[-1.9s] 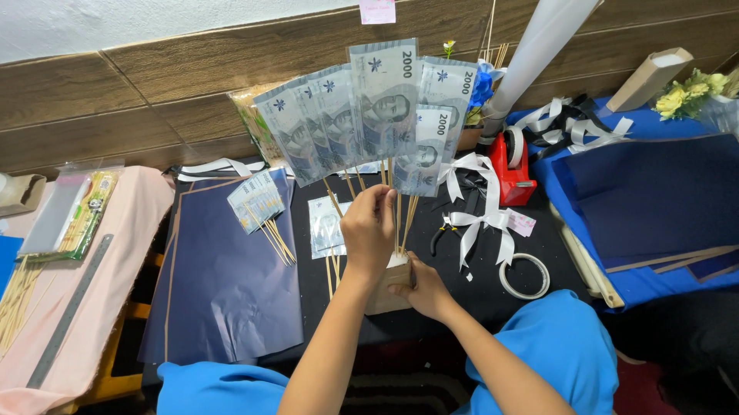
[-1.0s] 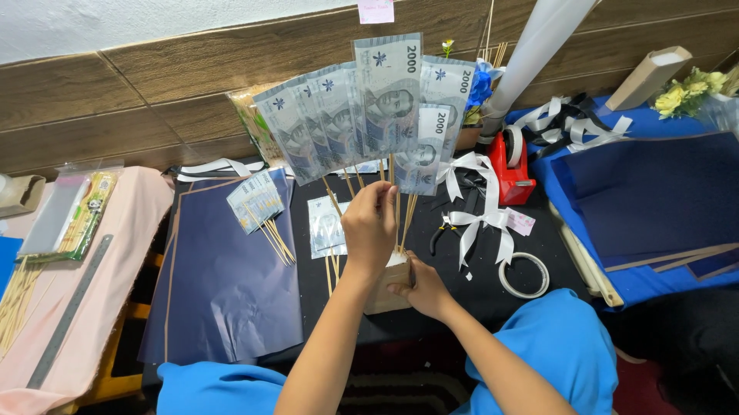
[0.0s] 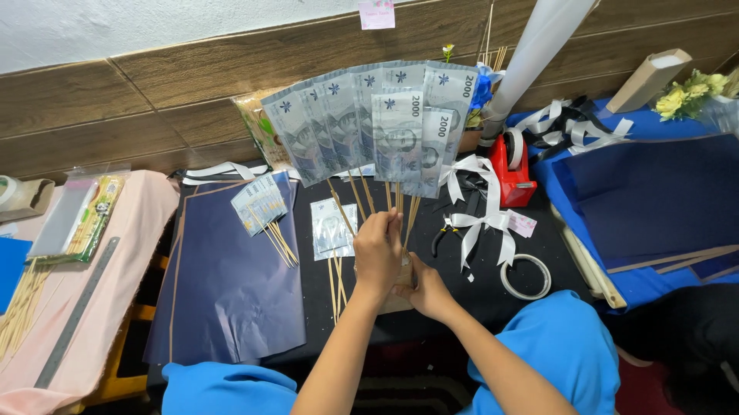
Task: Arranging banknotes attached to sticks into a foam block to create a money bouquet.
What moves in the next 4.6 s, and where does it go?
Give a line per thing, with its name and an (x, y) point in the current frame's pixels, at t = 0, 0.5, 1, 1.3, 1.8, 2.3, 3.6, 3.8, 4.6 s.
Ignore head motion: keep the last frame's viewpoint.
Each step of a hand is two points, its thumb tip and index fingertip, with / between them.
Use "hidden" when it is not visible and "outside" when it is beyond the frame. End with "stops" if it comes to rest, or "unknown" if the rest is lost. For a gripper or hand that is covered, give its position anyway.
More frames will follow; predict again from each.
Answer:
2000 banknote on a stick: (398, 138) (397, 150) (398, 154) (400, 157) (393, 155) (380, 125) (376, 104) (377, 107) (383, 124)
left hand: (397, 213)/(398, 221) (397, 224)/(398, 230) (398, 229)/(397, 235) (398, 228)/(396, 232) (395, 225)/(395, 224) (388, 204)/(388, 203) (388, 189)/(386, 187) (387, 191)/(386, 190) (391, 203)/(390, 202)

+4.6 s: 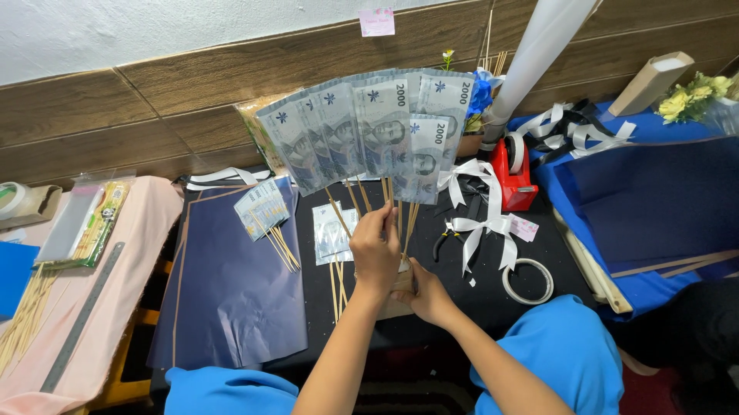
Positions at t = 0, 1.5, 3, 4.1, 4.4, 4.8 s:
2000 banknote on a stick: (385, 130) (397, 161) (395, 162) (381, 106) (382, 106) (383, 112)
left hand: (393, 209)/(392, 208) (398, 233)/(398, 239) (395, 237)/(396, 234) (388, 195)/(388, 194) (390, 195)/(388, 195) (392, 201)/(390, 199)

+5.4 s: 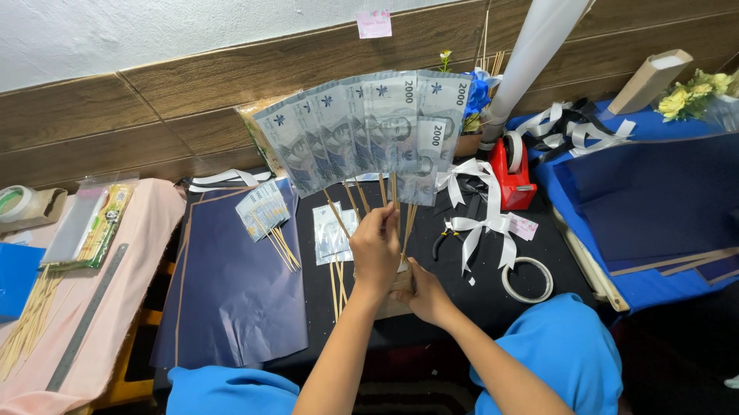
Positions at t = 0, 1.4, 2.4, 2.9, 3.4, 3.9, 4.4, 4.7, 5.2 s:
2000 banknote on a stick: (391, 127) (390, 131) (393, 138) (382, 122) (385, 140) (389, 146) (394, 157) stops
left hand: (393, 211)/(394, 213) (391, 213)/(394, 214) (395, 219)/(398, 223) (390, 208)/(392, 208) (393, 220)/(392, 221) (391, 226)/(394, 227) (392, 231)/(394, 238) (393, 235)/(393, 244) (393, 237)/(394, 243)

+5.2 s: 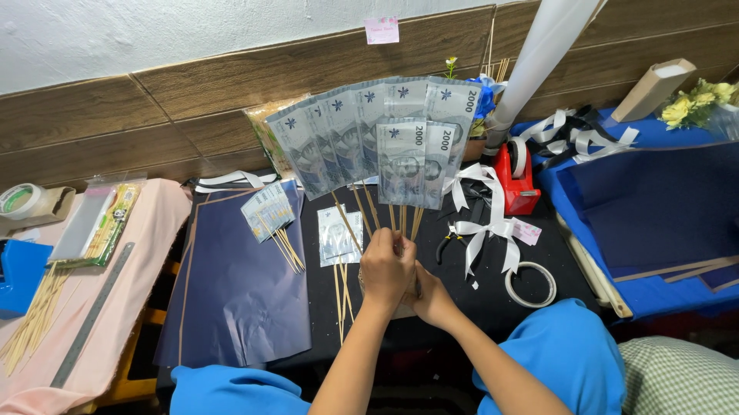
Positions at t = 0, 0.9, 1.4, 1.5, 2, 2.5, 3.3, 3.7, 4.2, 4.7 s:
cardboard-wrapped foam block: (405, 301) (395, 284) (401, 281) (402, 281) (397, 283) stops
2000 banknote on a stick: (402, 163) (418, 162) stops
2000 banknote on a stick: (331, 228) (331, 228) (327, 231) (327, 230) (282, 201) (300, 117) (359, 106) (369, 103) (372, 104) (376, 113)
left hand: (399, 238)/(400, 244) (327, 249)/(324, 246) (341, 289)/(334, 285) (341, 288)/(335, 286) (308, 269)/(303, 261) (342, 218)/(335, 206) (386, 202)/(381, 193) (389, 199)/(385, 190) (390, 201)/(388, 192) (390, 206)/(389, 203)
right hand: (401, 296)/(404, 269) (400, 292)/(416, 263) (403, 290)/(423, 259) (402, 289)/(422, 259) (400, 291)/(419, 261) (399, 292)/(416, 264) (397, 293)/(409, 265) (395, 292)/(409, 266) (394, 293)/(409, 264) (397, 295)/(416, 260)

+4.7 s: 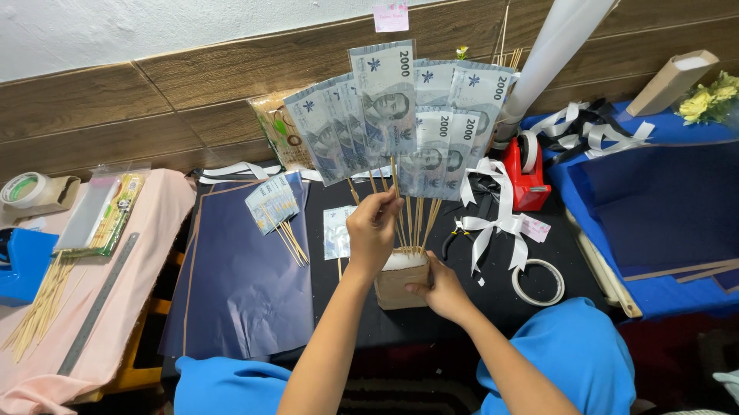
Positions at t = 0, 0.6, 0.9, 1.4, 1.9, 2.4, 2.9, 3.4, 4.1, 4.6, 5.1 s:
cardboard-wrapped foam block: (402, 280) (410, 282) (412, 282) (414, 281) (417, 281) (416, 281) (417, 282) (418, 283) (406, 278) stops
2000 banknote on a stick: (386, 101) (392, 112) (387, 123) (394, 136) (397, 150) (397, 155) (398, 157) (392, 157) (402, 160) stops
2000 banknote on a stick: (335, 233) (335, 233) (335, 233) (335, 233) (335, 233) (335, 233) (335, 233) (335, 233) (335, 233) (326, 239) (235, 182)
left hand: (399, 199)/(397, 196) (403, 205)/(403, 204) (403, 212)/(402, 213) (406, 222)/(404, 224) (408, 231)/(407, 235) (408, 234)/(408, 239) (407, 237)/(408, 240) (407, 236)/(407, 237) (337, 280)/(325, 278) (334, 290)/(332, 291) (293, 247)/(288, 242)

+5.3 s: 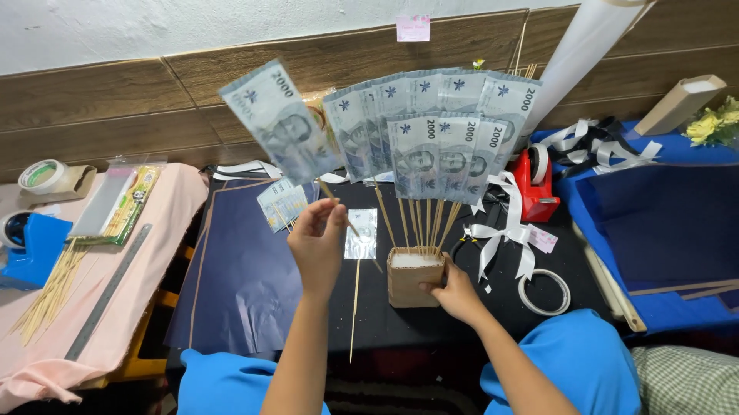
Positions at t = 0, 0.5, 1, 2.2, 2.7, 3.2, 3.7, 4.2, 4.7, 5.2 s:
cardboard-wrapped foam block: (413, 279) (415, 279) (415, 278) (424, 281) (425, 282) (427, 282) (419, 280) (424, 261) (436, 256) (436, 251)
2000 banknote on a stick: (456, 159) (456, 159) (456, 159) (456, 159) (456, 159) (456, 159) (445, 166) (419, 120) (453, 117) (454, 98)
2000 banknote on a stick: (415, 158) (415, 158) (415, 158) (415, 158) (415, 158) (415, 158) (420, 166) (392, 125) (424, 120) (424, 102)
2000 banknote on a stick: (281, 124) (390, 112) (395, 109) (408, 138) (401, 152) (400, 155) (388, 162) (362, 124) (388, 119) (392, 96)
left hand: (343, 207)/(335, 202) (406, 194)/(401, 192) (408, 193)/(403, 193) (415, 213)/(414, 218) (414, 221)/(412, 227) (416, 223)/(414, 229) (413, 244)/(405, 244) (400, 221)/(403, 233) (418, 217)/(417, 231) (423, 211)/(421, 226)
right hand: (419, 285)/(436, 257) (418, 286)/(435, 257) (418, 286)/(433, 256) (420, 284)/(434, 258) (421, 285)/(433, 260) (421, 285)/(432, 261) (417, 284)/(432, 254) (447, 272)/(440, 267) (444, 261)/(451, 275) (443, 258)/(452, 266)

